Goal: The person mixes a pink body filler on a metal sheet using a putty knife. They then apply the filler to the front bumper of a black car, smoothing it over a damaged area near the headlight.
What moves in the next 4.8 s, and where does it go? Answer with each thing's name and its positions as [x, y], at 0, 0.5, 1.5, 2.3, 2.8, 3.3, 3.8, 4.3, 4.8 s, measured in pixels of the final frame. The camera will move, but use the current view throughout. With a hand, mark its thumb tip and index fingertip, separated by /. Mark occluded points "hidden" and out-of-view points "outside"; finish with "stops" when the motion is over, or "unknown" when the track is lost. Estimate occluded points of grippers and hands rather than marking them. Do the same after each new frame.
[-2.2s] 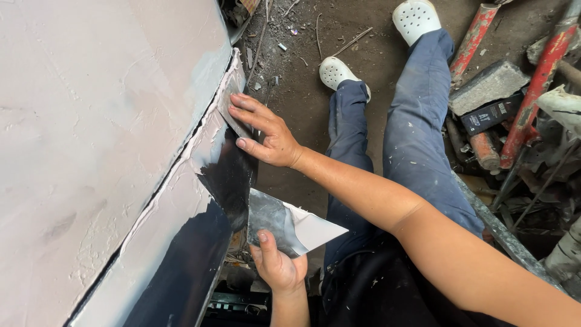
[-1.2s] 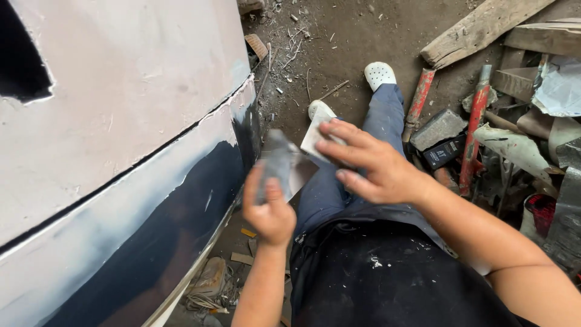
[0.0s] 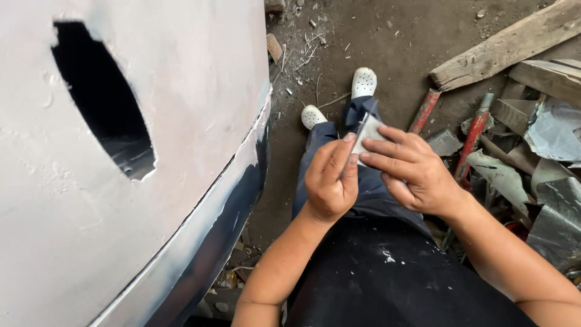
metal mixing sheet with pink filler: [356, 144] [310, 182] [286, 195] [287, 195] [289, 195] [289, 197] [291, 197] [294, 198] [295, 201]
flat metal putty knife: [370, 138] [363, 125] [284, 96] [279, 96] [277, 111] [280, 100] stops
left hand: [353, 153]/[351, 137] [306, 198]/[304, 189] [283, 205]/[279, 194] [283, 205]/[279, 194] [285, 203]/[281, 192] [285, 205]/[281, 196] [288, 205]/[283, 196] [290, 206]/[286, 196] [292, 210]/[287, 198]
right hand: [386, 168]/[366, 152] [395, 113]/[365, 116] [288, 93]/[283, 86] [278, 102]/[275, 94] [278, 124]/[278, 107] [285, 99]/[281, 92] [286, 98]/[280, 90] [285, 103]/[278, 92] [282, 110]/[277, 97]

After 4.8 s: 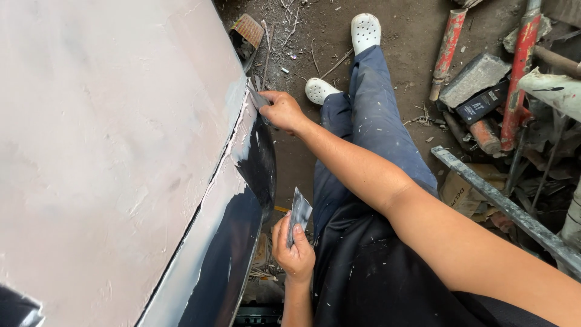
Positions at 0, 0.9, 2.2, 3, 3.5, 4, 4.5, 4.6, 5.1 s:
metal mixing sheet with pink filler: [299, 213] [298, 228] [289, 266] [288, 288] [283, 242] [296, 196] [299, 190] stops
flat metal putty knife: [259, 101] [256, 121] [249, 165] [327, 270] [334, 220] [270, 105] [261, 102] stops
left hand: [297, 224]/[289, 212] [296, 239]/[288, 228] [287, 281]/[274, 267] [287, 306]/[275, 289] [266, 262]/[251, 225] [278, 197]/[279, 181] [279, 187]/[284, 172] [279, 188]/[285, 172] [283, 189]/[288, 175]
right hand: [262, 109]/[254, 95] [261, 133]/[255, 116] [258, 183]/[248, 156] [371, 289]/[329, 300] [362, 233]/[338, 230] [273, 115]/[268, 101] [257, 114]/[258, 101] stops

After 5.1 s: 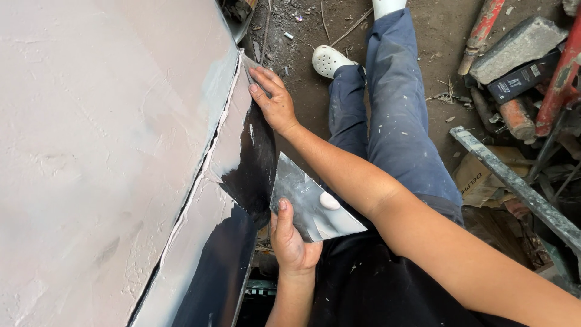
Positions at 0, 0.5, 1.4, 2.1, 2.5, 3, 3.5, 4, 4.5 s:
metal mixing sheet with pink filler: [309, 203] [313, 205] [315, 202] [331, 184] outside hidden hidden outside outside
flat metal putty knife: [253, 73] [261, 86] [251, 64] [337, 212] outside hidden hidden [265, 199] [244, 194]
left hand: [283, 202]/[290, 179] [286, 203]/[292, 184] [290, 200]/[294, 182] [310, 176]/[331, 158] outside/[315, 284] unknown
right hand: [250, 88]/[251, 71] [266, 99]/[263, 87] [255, 67]/[251, 58] [387, 257]/[353, 234] outside unknown

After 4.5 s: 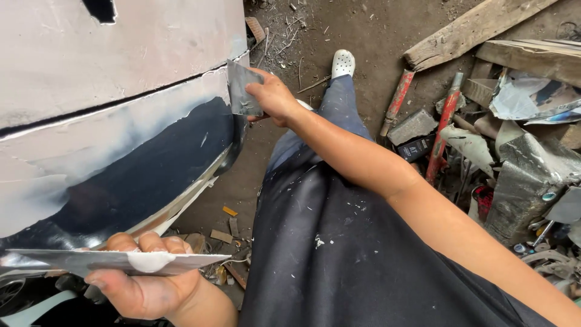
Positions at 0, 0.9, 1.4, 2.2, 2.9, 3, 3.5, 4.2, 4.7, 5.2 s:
metal mixing sheet with pink filler: [118, 262] [129, 262] [133, 265] [145, 255] [139, 243] [132, 246] [134, 246] [69, 288] [113, 272] [110, 281]
flat metal putty knife: [243, 89] [239, 93] [228, 93] [209, 102] [154, 223] [166, 227] [171, 262] [115, 128] outside outside
left hand: [87, 283]/[123, 260] [98, 287]/[113, 255] [100, 290]/[99, 255] [104, 281]/[111, 247] [141, 251]/[113, 235] [151, 254]/[120, 247] [107, 264]/[103, 227] [87, 316]/[70, 275] [134, 290]/[113, 274] [123, 304]/[112, 276]
right hand: [247, 86]/[240, 70] [240, 93]/[231, 76] [225, 95]/[216, 74] [212, 111]/[195, 82] [212, 245]/[151, 254] [221, 249]/[163, 256] [221, 288]/[179, 269] [194, 156]/[169, 176] outside outside

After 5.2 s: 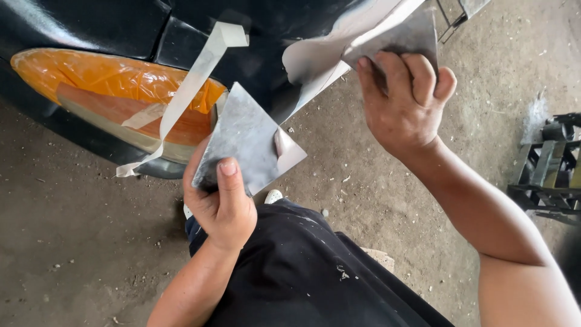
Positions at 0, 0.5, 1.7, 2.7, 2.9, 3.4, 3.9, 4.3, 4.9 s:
metal mixing sheet with pink filler: [248, 141] [249, 143] [304, 112] [278, 106] [266, 113] [285, 106] [333, 127] [341, 100] [296, 94]
flat metal putty knife: [399, 43] [396, 46] [395, 127] [419, 29] [434, 50] [432, 17] outside [401, 127] [477, 14]
left hand: [227, 163]/[223, 139] [230, 165]/[223, 141] [285, 126]/[289, 104] [255, 131]/[249, 105] [246, 128]/[234, 103] [263, 125]/[255, 98] [313, 129]/[314, 108] [309, 104]/[306, 76] [274, 120]/[257, 87]
right hand: [371, 75]/[368, 67] [367, 86]/[364, 69] [383, 168]/[390, 132] [390, 63]/[393, 43] [422, 85]/[410, 63] [404, 61]/[395, 36] [442, 43]/[440, 18] [417, 169]/[403, 127] [428, 74]/[419, 50]

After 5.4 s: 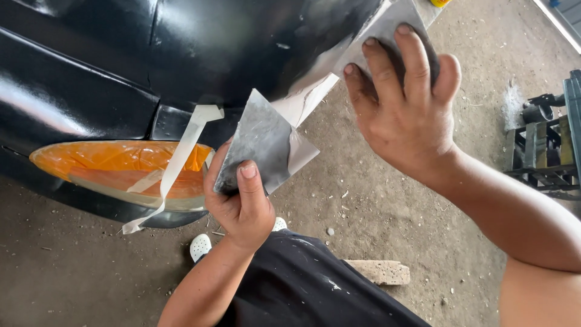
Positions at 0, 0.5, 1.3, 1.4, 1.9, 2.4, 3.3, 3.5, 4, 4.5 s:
metal mixing sheet with pink filler: [263, 145] [256, 149] [255, 147] [254, 148] [268, 150] [257, 162] [317, 153] [283, 162] [262, 174] [273, 172]
flat metal putty knife: [386, 44] [403, 25] [420, 8] [429, 17] [336, 134] [348, 65] [344, 143] [353, 100] [352, 61] [362, 43]
left hand: [248, 169]/[235, 146] [242, 175]/[230, 148] [239, 170]/[230, 144] [238, 172]/[228, 146] [239, 161]/[228, 134] [236, 176]/[212, 148] [314, 174]/[296, 152] [286, 190]/[262, 171] [259, 196]/[236, 180] [267, 195]/[243, 178]
right hand: [365, 96]/[364, 79] [394, 84]/[371, 59] [412, 69]/[393, 43] [407, 82]/[396, 53] [350, 169]/[336, 141] [343, 103]/[335, 74] [351, 181]/[336, 166] [353, 146]/[340, 126] [339, 92]/[333, 68] [361, 77]/[346, 70]

